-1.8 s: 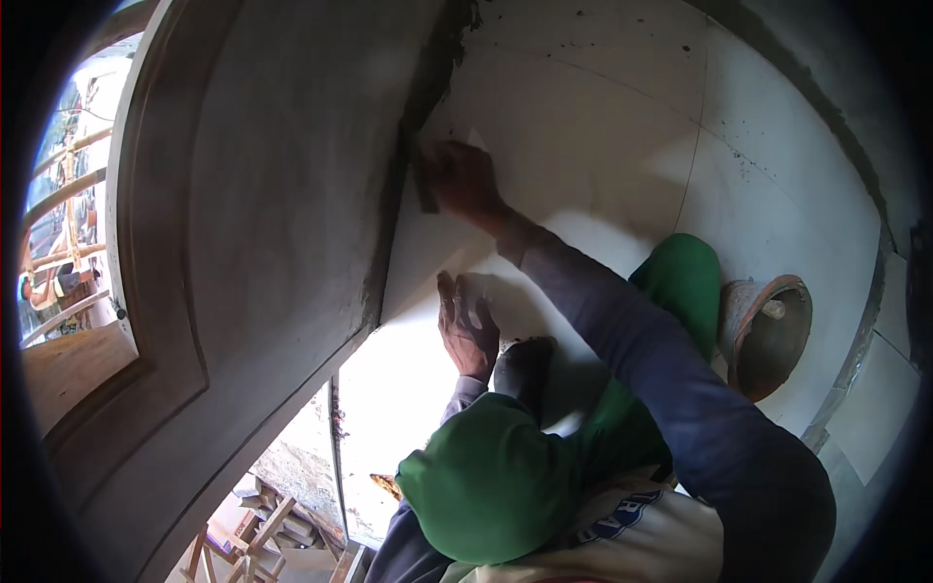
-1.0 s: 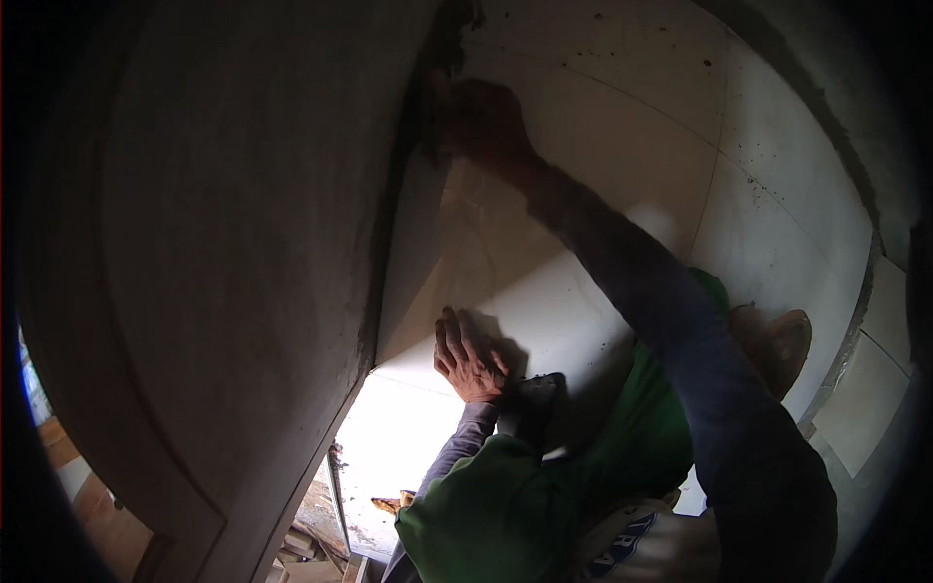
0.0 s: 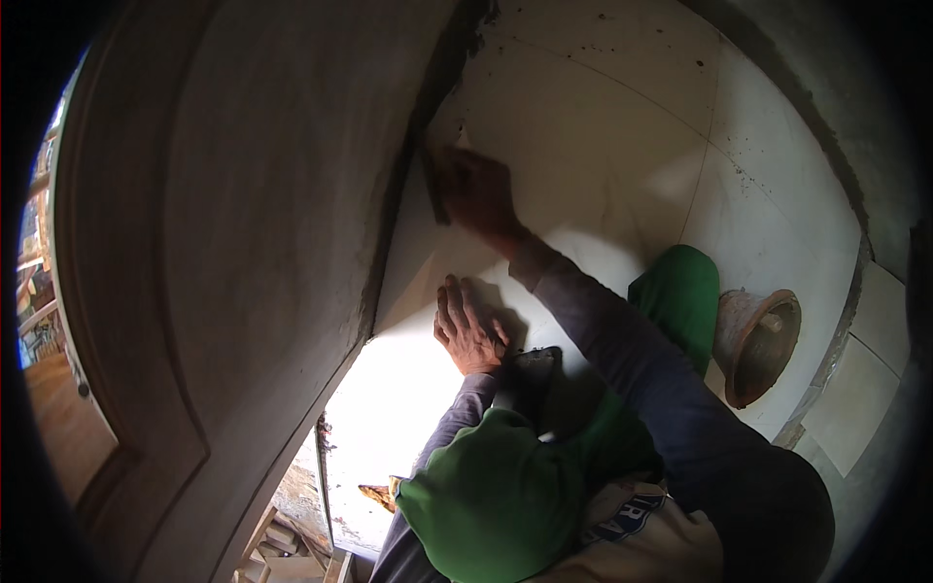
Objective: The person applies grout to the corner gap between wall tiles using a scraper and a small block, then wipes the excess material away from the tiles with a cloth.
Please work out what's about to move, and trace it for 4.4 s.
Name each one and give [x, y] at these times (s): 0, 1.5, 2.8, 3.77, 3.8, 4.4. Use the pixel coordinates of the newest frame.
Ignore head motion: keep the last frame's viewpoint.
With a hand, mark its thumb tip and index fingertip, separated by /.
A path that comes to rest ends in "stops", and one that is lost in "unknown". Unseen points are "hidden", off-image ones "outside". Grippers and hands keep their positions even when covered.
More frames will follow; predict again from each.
flat rectangular plastering trowel: [434, 184] [690, 315] [621, 305] [595, 303] [594, 301] [584, 290]
left hand: [494, 316]/[465, 280] [541, 262]/[528, 223] [738, 327]/[736, 319] [747, 365]/[741, 353] [749, 367]/[743, 354] [749, 359]/[744, 341]
right hand: [443, 156]/[444, 143] [692, 334]/[684, 290] [633, 358]/[624, 329] [609, 332]/[593, 290] [607, 329]/[590, 288] [599, 326]/[579, 279]

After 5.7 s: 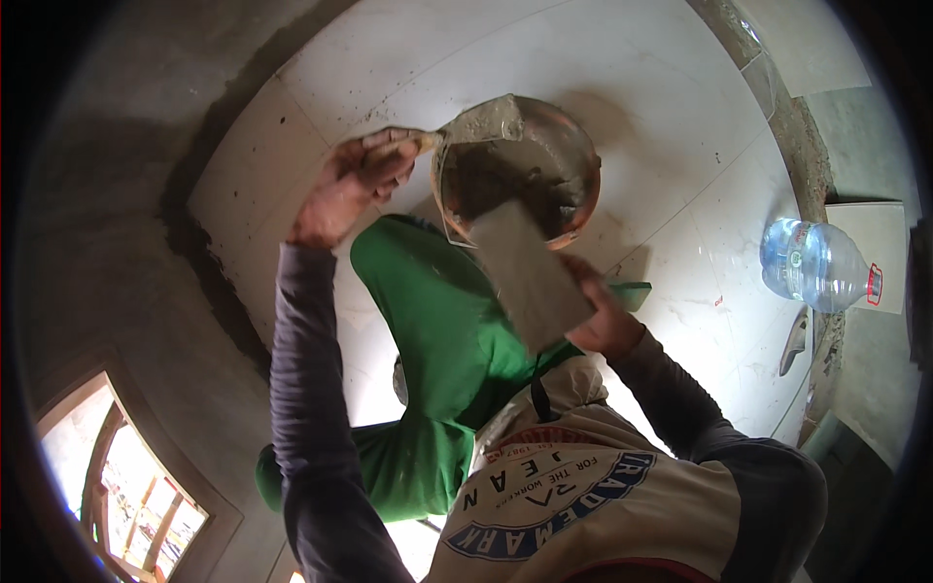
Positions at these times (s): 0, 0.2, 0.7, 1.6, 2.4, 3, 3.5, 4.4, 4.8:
flat rectangular plastering trowel: [529, 274] [571, 181] [591, 176] [569, 169] [282, 340] [276, 339] [283, 365] [258, 283] [218, 217]
wooden-handled putty knife: [459, 131] [487, 119] [504, 183] hidden [414, 223] stops
left hand: [419, 153]/[429, 154] [456, 164]/[458, 142] [472, 231]/[474, 189] [449, 194]/[432, 191] [306, 534]/[314, 512] [319, 543]/[327, 513] [321, 541]/[326, 515] unknown
right hand: [573, 281]/[533, 268] [608, 203]/[581, 173] [621, 194]/[575, 163] [611, 203]/[549, 150] [283, 337]/[280, 331] [262, 328]/[258, 317] [278, 366]/[273, 355] [259, 283]/[253, 270] [213, 214]/[205, 204]

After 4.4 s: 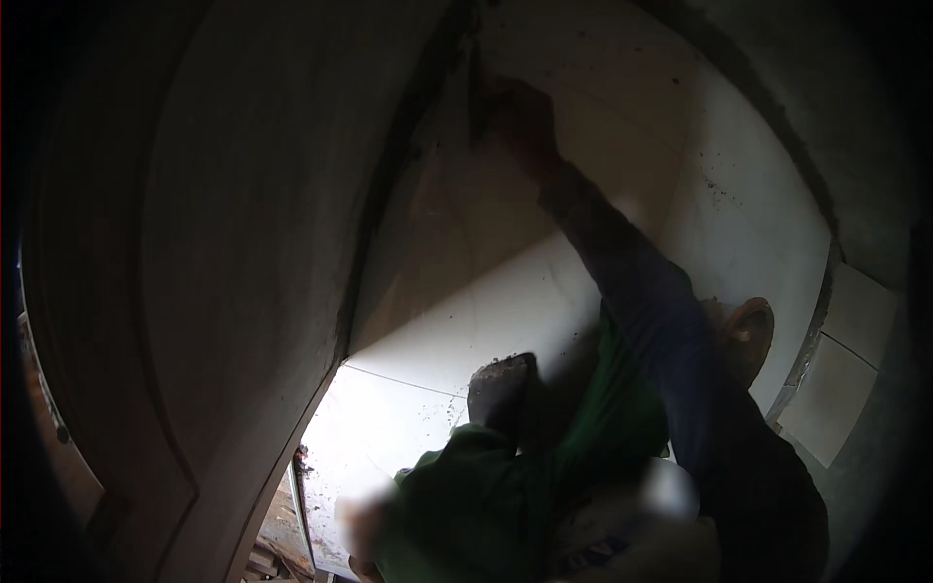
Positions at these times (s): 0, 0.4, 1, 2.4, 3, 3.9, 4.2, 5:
flat rectangular plastering trowel: [477, 99] [516, 4] [456, 64] [393, 263] [384, 215] [394, 255] [380, 248] [401, 261]
right hand: [483, 103]/[490, 85] outside [462, 59]/[463, 34] [395, 250]/[402, 226] [381, 210]/[391, 174] [394, 250]/[397, 230] [385, 236]/[385, 214] [404, 254]/[407, 238]

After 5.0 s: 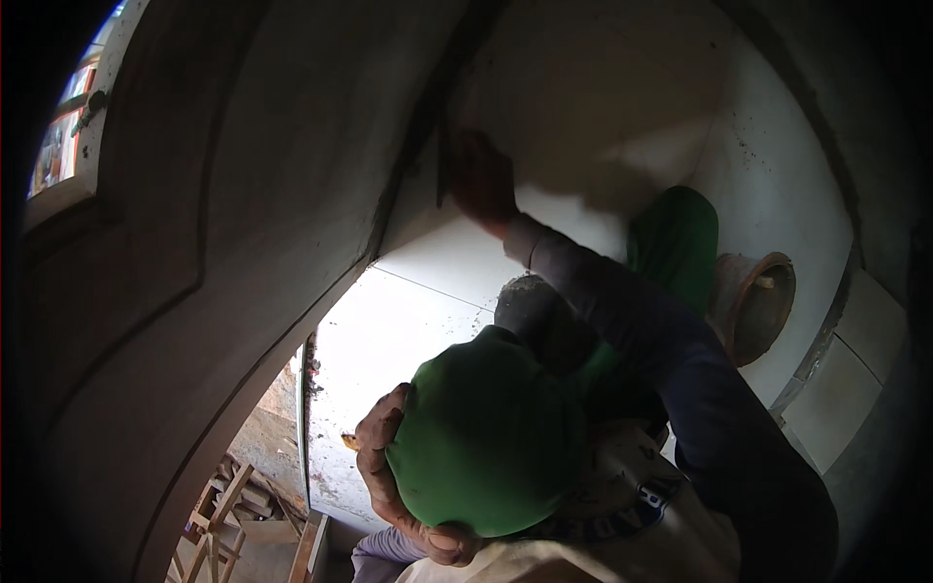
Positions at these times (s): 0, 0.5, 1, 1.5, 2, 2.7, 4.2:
flat rectangular plastering trowel: [442, 165] [443, 103] [548, 175] [798, 354] [773, 371] [773, 381] [745, 357]
wooden-handled putty knife: [767, 283] [767, 283] [767, 283] [767, 283] [759, 289] [750, 296] [766, 327]
left hand: [444, 536]/[374, 407] [455, 536]/[378, 399] [477, 492]/[432, 352] [753, 356]/[750, 324] [746, 299]/[754, 283] [740, 318]/[740, 312] [773, 336]/[777, 327]
right hand: [446, 158]/[450, 144] [445, 95]/[451, 81] [565, 186]/[549, 159] [797, 380]/[801, 353] [772, 396]/[776, 373] [772, 404]/[776, 381] [742, 381]/[748, 356]

